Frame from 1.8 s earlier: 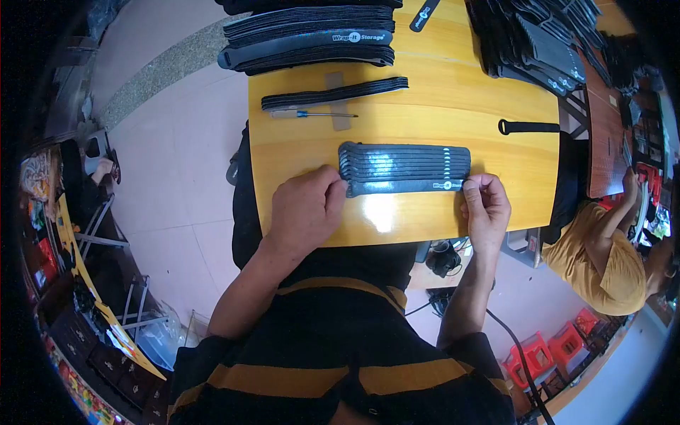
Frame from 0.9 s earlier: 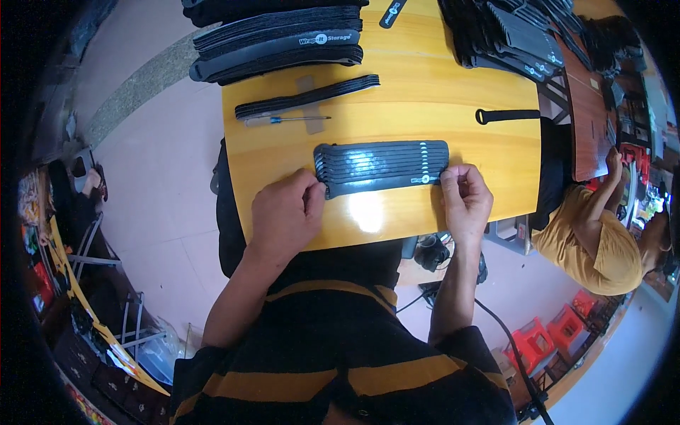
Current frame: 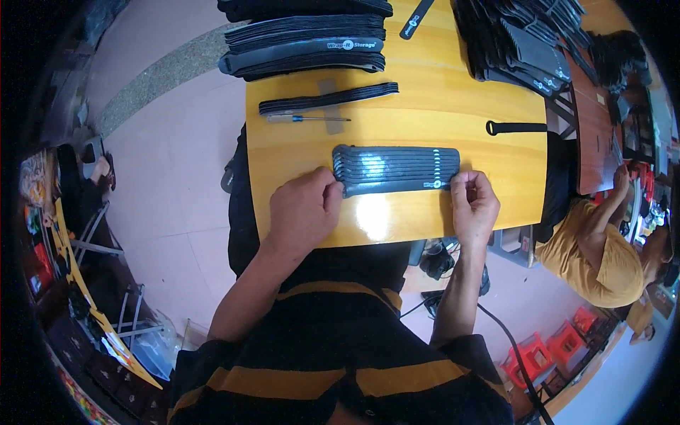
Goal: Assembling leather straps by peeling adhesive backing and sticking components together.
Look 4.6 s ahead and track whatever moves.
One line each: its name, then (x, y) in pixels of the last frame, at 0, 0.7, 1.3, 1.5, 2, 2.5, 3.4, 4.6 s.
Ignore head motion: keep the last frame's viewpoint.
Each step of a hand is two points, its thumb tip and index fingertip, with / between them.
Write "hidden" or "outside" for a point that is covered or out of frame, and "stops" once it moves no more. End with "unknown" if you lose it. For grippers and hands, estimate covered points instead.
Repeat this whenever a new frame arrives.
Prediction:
single grey and black strap: (517, 127) (517, 127) (517, 127) (517, 127) (517, 127) (517, 127) (498, 195) (379, 241)
left hand: (337, 186)/(329, 191) (348, 189)/(335, 173) (394, 228)/(385, 169) (361, 229)/(345, 171) (358, 227)/(342, 172) (354, 227)/(340, 174) (347, 228)/(344, 190) (349, 240)/(345, 239)
right hand: (457, 176)/(458, 180) (458, 170)/(458, 175) (459, 161)/(461, 165) (460, 161)/(462, 164) (373, 210)/(384, 178) (449, 192)/(467, 170) (469, 225)/(488, 194) (410, 239)/(410, 233)

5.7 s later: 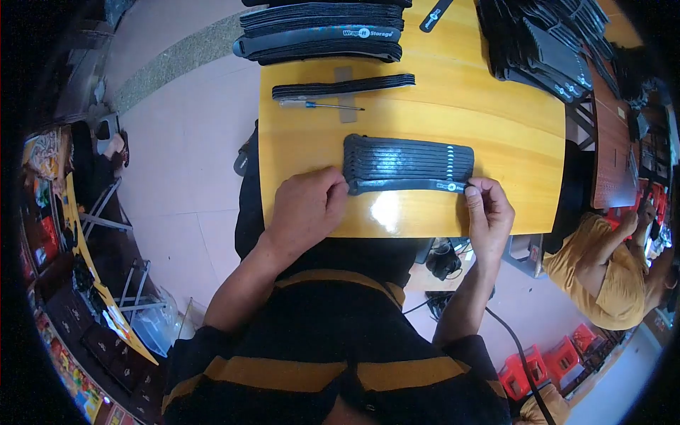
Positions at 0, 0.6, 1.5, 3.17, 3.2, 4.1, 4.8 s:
left hand: (342, 186)/(338, 191) (343, 185)/(337, 190) (341, 187)/(337, 189) (340, 185)/(336, 191) (340, 185)/(336, 190) (338, 182)/(334, 184) (424, 148)/(428, 140)
right hand: (469, 187)/(471, 184) (469, 186)/(468, 186) (469, 185)/(469, 185) (467, 185)/(467, 187) (467, 185)/(468, 187) (466, 178)/(469, 182) (470, 171)/(474, 177)

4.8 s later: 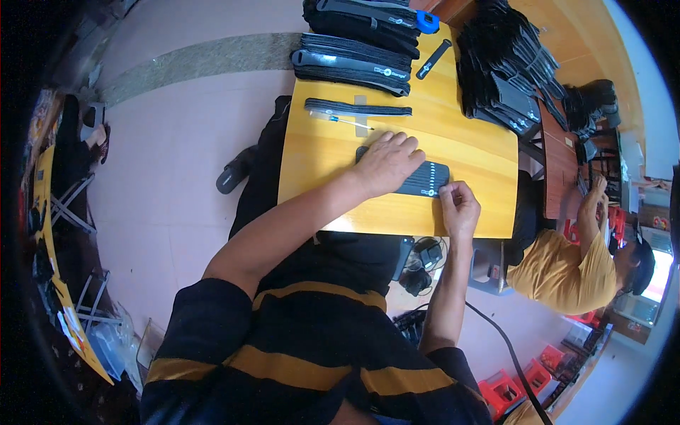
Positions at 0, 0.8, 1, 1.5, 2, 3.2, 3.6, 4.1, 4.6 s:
sheet of overlapping grey straps: (410, 177) (410, 177) (410, 177) (404, 173) (413, 172) (435, 231) (434, 210) (455, 205) (535, 97)
left hand: (411, 165)/(414, 161) (381, 229)/(386, 180) (379, 224)/(382, 177) (372, 181)/(356, 148) (385, 163)/(385, 135) (386, 244)/(401, 188) (373, 221)/(400, 194) (413, 217)/(445, 174) (517, 102)/(532, 77)
right hand: (443, 188)/(446, 193) (398, 212)/(425, 185) (421, 210)/(447, 191) (425, 208)/(453, 193) (438, 211)/(458, 197) (439, 239)/(448, 210) (445, 243)/(438, 197) (445, 214)/(426, 211) (398, 200)/(408, 184)

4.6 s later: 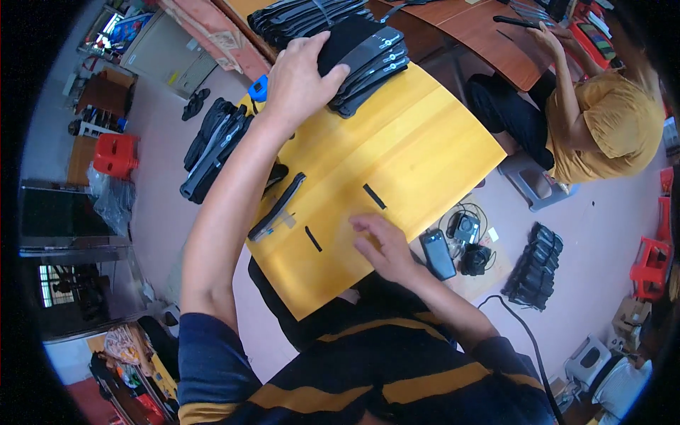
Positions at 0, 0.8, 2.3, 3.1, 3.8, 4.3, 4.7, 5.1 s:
sheet of overlapping grey straps: (342, 45) (371, 47) (372, 69) (369, 57) (355, 57) stops
narrow stack of straps: (278, 206) (278, 206) hidden hidden (279, 206) (283, 198) (283, 194) (317, 203)
left hand: (342, 67)/(325, 32) (374, 67)/(358, 39) (378, 87)/(359, 48) (370, 79)/(354, 48) (287, 232)/(285, 220) (290, 224)/(286, 211) (282, 219)/(277, 212) (276, 234)/(276, 230)
right hand: (357, 241)/(354, 221) (354, 248)/(350, 230) (376, 48)/(373, 39) (380, 41)/(380, 24) (298, 204)/(287, 203) (291, 197)/(280, 195) (290, 194)/(280, 190) (312, 203)/(322, 199)

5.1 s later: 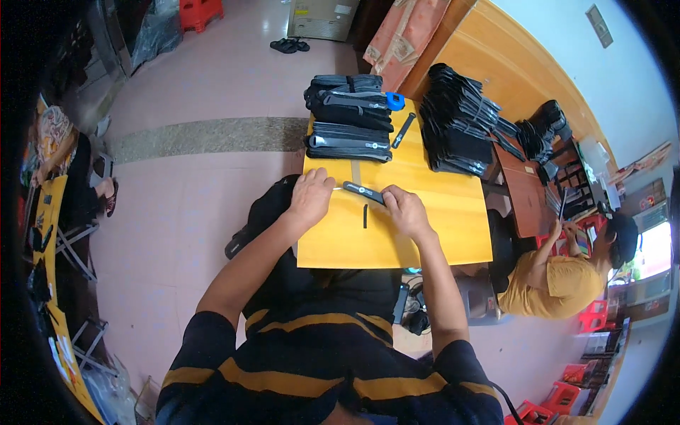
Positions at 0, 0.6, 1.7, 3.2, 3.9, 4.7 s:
narrow stack of straps: (380, 198) (364, 232) (360, 244) (357, 251) (373, 235) (361, 250)
small screwdriver with clear and blue handle: (335, 188) (313, 238) (324, 241) (323, 250) (314, 251) (334, 244)
left hand: (325, 191)/(328, 188) (309, 243)/(308, 239) (318, 247)/(318, 241) (319, 255)/(322, 238) (331, 262)/(325, 234) (329, 251)/(331, 239)
right hand: (386, 194)/(386, 198) (363, 232)/(365, 223) (349, 242)/(349, 237) (345, 251)/(344, 243) (366, 238)/(367, 223) (384, 245)/(387, 234)

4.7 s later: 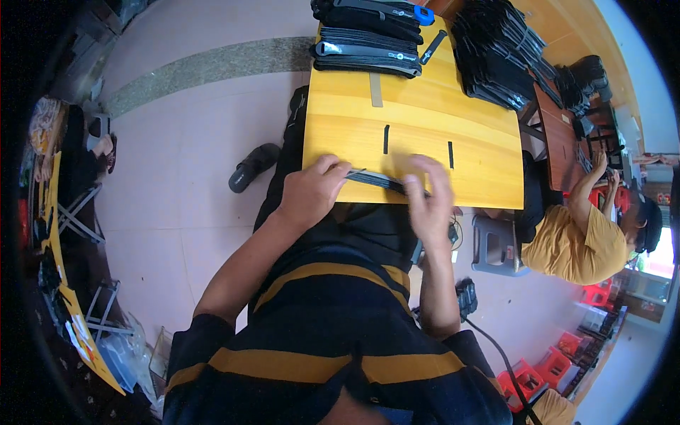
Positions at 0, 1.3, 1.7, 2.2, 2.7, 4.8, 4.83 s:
narrow stack of straps: (382, 182) (370, 189) (370, 189) (369, 189) (369, 188) (374, 176) (374, 176)
small screwdriver with clear and blue handle: (350, 172) (329, 188) (328, 189) hidden hidden (321, 179) (322, 179)
left hand: (344, 181)/(346, 166) (321, 200)/(326, 174) (321, 201)/(321, 172) (318, 202)/(322, 171) (318, 200)/(321, 171) (314, 183)/(324, 169) (313, 183)/(323, 169)
right hand: (411, 178)/(416, 164) (353, 188)/(350, 177) (352, 187)/(351, 180) (350, 184)/(352, 180) (351, 182)/(354, 182) (364, 170)/(364, 167) (363, 171)/(363, 168)

